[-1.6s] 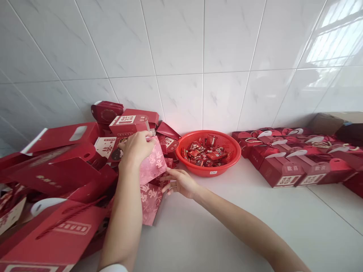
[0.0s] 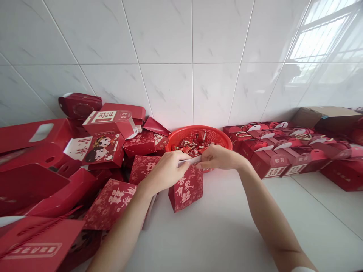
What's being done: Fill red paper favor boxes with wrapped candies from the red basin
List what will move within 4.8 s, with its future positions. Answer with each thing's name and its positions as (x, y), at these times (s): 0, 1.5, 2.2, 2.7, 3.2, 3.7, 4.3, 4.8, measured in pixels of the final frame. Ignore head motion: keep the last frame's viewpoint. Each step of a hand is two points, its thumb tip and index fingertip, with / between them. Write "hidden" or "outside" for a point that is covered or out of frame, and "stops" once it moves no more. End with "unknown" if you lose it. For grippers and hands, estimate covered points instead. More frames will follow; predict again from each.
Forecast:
red floral paper favor bag: (187, 185) (193, 193) stops
left hand: (191, 160)/(193, 168) (199, 140)/(196, 137) (195, 137)/(193, 138) stops
right hand: (197, 167)/(209, 169) (200, 139)/(199, 142) (209, 146)/(204, 145) (209, 159)/(209, 151) (210, 156)/(208, 150) (202, 153)/(198, 151) (203, 158)/(202, 161) (206, 158)/(192, 156)

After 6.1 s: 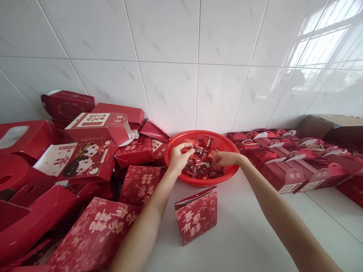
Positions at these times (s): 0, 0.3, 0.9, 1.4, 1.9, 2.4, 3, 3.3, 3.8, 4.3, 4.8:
red floral paper favor bag: (197, 216) (197, 216) (197, 216) (197, 216) (197, 216) (197, 216) (197, 201) (199, 204) stops
orange-red candy packet: (190, 146) (190, 145) (191, 145) (191, 144) (190, 145) (187, 138) (191, 155) (195, 151) (190, 154) (206, 152) (207, 155)
small dark wrapped candy: (199, 151) (199, 152) (200, 151) (200, 151) (199, 150) (197, 146) (195, 172) (194, 170) (188, 172) (199, 170) (201, 171)
small red wrapped candy: hidden hidden hidden hidden (212, 157) (203, 175) (217, 177) (219, 175) (220, 174) (221, 173) hidden
left hand: (195, 149)/(193, 146) (195, 149)/(194, 145) (195, 149)/(195, 146) (194, 149)/(194, 143) (194, 149)/(193, 143) (191, 144)/(191, 139) (185, 166)/(198, 172) (190, 161)/(201, 162) (184, 164)/(194, 168) (197, 162)/(204, 167) (199, 164)/(202, 171)
right hand: (215, 166)/(213, 169) (216, 158)/(205, 156) (223, 168)/(212, 168) (218, 170)/(212, 167) (216, 163)/(213, 161) (211, 179)/(204, 171) (215, 181)/(201, 187) (215, 177)/(201, 183) (205, 182)/(198, 190) (209, 185)/(200, 184) (215, 192)/(207, 176)

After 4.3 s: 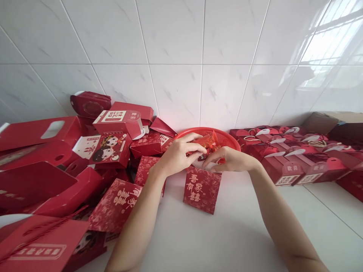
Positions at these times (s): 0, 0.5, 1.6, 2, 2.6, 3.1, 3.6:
red floral paper favor bag: (202, 190) (204, 190) (205, 191) (205, 192) (204, 190) (201, 187) (209, 165)
orange-red candy packet: (208, 143) (208, 145) (215, 159) (207, 162) hidden hidden hidden
left hand: (200, 151)/(206, 155) (201, 153)/(204, 158) (209, 163)/(208, 157) (198, 164)/(202, 165) (200, 173)/(204, 167) (199, 165)/(200, 166) (196, 143)/(198, 142)
right hand: (210, 170)/(202, 170) (215, 176)/(208, 164) (220, 175)/(208, 164) (219, 177)/(207, 166) (217, 173)/(203, 163) (217, 182)/(198, 160) (214, 147)/(212, 147)

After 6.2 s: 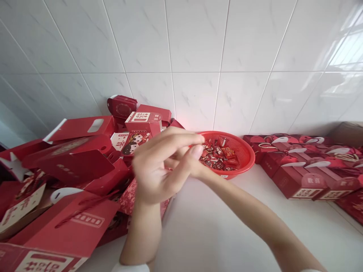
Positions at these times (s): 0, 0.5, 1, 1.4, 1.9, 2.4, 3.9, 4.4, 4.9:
small red favor box with rounded flaps: (74, 166) (79, 146) (198, 186) (207, 197) (212, 204) (230, 220) (214, 203) stops
dark red candy packet: hidden hidden hidden hidden hidden hidden hidden (218, 141) (214, 131)

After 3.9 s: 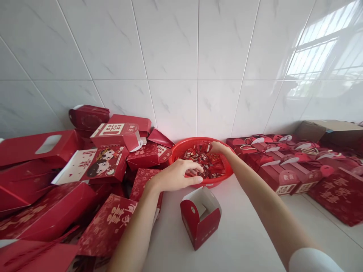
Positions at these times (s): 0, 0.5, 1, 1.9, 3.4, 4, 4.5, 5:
dark red candy packet: hidden (202, 148) (197, 139) hidden hidden hidden hidden hidden
red, yellow and white snack packet: hidden hidden hidden (191, 148) (186, 148) stops
left hand: (202, 179)/(204, 174) (201, 159)/(200, 157) (194, 146)/(192, 148) (190, 148)/(189, 146) (184, 145)/(182, 147) (182, 145)/(180, 146) (180, 145)/(179, 145) (179, 144)/(178, 145)
right hand: (209, 153)/(208, 150) (205, 152)/(205, 148) (201, 138)/(200, 143) (193, 155)/(198, 147) (197, 159)/(198, 161) (191, 164)/(193, 167) (196, 167)/(192, 165) (202, 158)/(198, 152)

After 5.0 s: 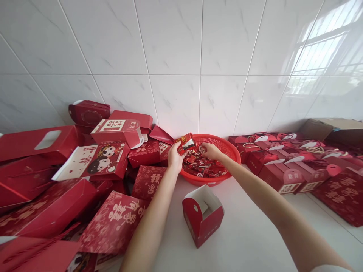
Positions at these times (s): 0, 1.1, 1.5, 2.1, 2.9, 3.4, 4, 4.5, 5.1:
red, yellow and white snack packet: (185, 144) (186, 144) (185, 144) (185, 144) (186, 144) (189, 145) (189, 144) (188, 153) (220, 162)
red patterned candy packet: hidden hidden hidden (204, 149) (205, 144) (206, 185) hidden hidden hidden
small dark red wrapped candy: hidden hidden hidden hidden (220, 136) (220, 166) (212, 176) hidden hidden
left hand: (181, 141)/(180, 142) (180, 142)/(180, 141) (180, 142)/(180, 142) (181, 141)/(181, 142) (182, 142)/(181, 141) (185, 143)/(184, 143) (185, 138)/(183, 140) (187, 145)/(184, 144) (199, 197)/(188, 200)
right hand: (204, 155)/(200, 150) (201, 176)/(197, 176) (207, 152)/(204, 152) (209, 151)/(204, 151) (208, 139)/(209, 138) (206, 173)/(203, 173) (199, 185)/(206, 184) (202, 173)/(209, 169) (220, 167)/(218, 159)

